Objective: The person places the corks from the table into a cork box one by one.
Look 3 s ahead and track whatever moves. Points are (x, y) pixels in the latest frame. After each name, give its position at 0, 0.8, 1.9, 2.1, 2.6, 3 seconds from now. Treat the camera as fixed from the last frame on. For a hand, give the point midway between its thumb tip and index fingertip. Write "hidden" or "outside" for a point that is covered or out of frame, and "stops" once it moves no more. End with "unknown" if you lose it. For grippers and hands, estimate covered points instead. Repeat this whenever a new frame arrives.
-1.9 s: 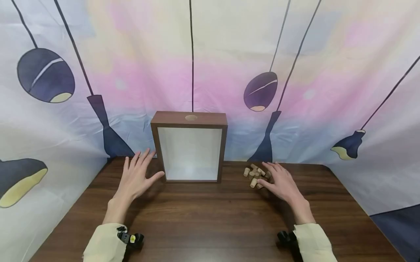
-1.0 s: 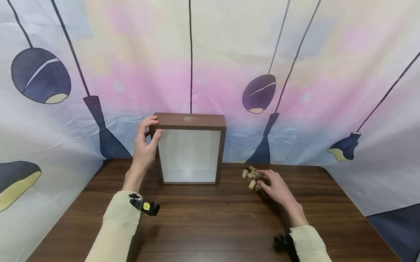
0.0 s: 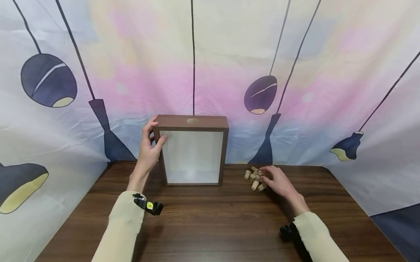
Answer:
tan wine cork: (261, 173) (262, 172) (249, 138) (242, 131) (221, 119) (202, 115)
right hand: (256, 174) (257, 171) (246, 135) (240, 128) (219, 114) (198, 111)

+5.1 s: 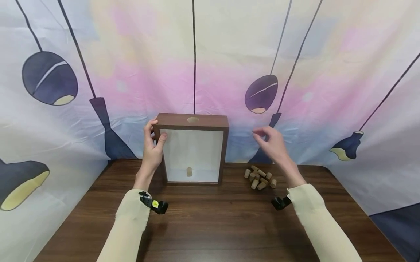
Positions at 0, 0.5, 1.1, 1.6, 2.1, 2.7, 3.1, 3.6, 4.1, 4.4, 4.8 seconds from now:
tan wine cork: (273, 183) (273, 183) (273, 183) (273, 183) (273, 184) (273, 181) (271, 170) (265, 156) (252, 140) (243, 127) (223, 117)
right hand: (249, 133) (259, 148) (266, 163) (269, 174) (270, 182) (269, 180) (268, 169) (262, 156) (249, 139) (240, 127) (219, 117)

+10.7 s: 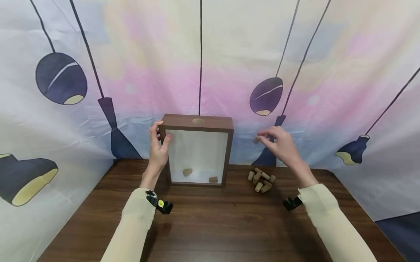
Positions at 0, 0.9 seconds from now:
tan wine cork: (257, 140) (228, 113)
right hand: (254, 136) (224, 108)

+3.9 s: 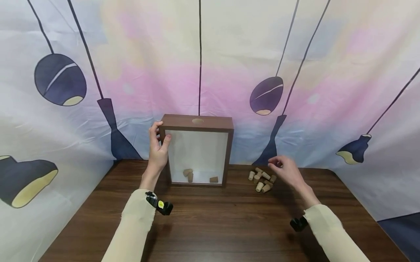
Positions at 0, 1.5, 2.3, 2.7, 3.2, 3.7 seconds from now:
tan wine cork: (273, 179) (272, 179) (270, 167) (265, 159) (258, 142) (245, 126)
right hand: (264, 164) (268, 178) (266, 167) (261, 158) (254, 141) (242, 126)

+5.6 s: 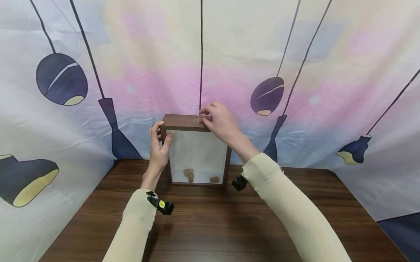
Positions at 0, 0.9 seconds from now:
tan wine cork: (199, 119) (201, 175)
right hand: (196, 117) (227, 119)

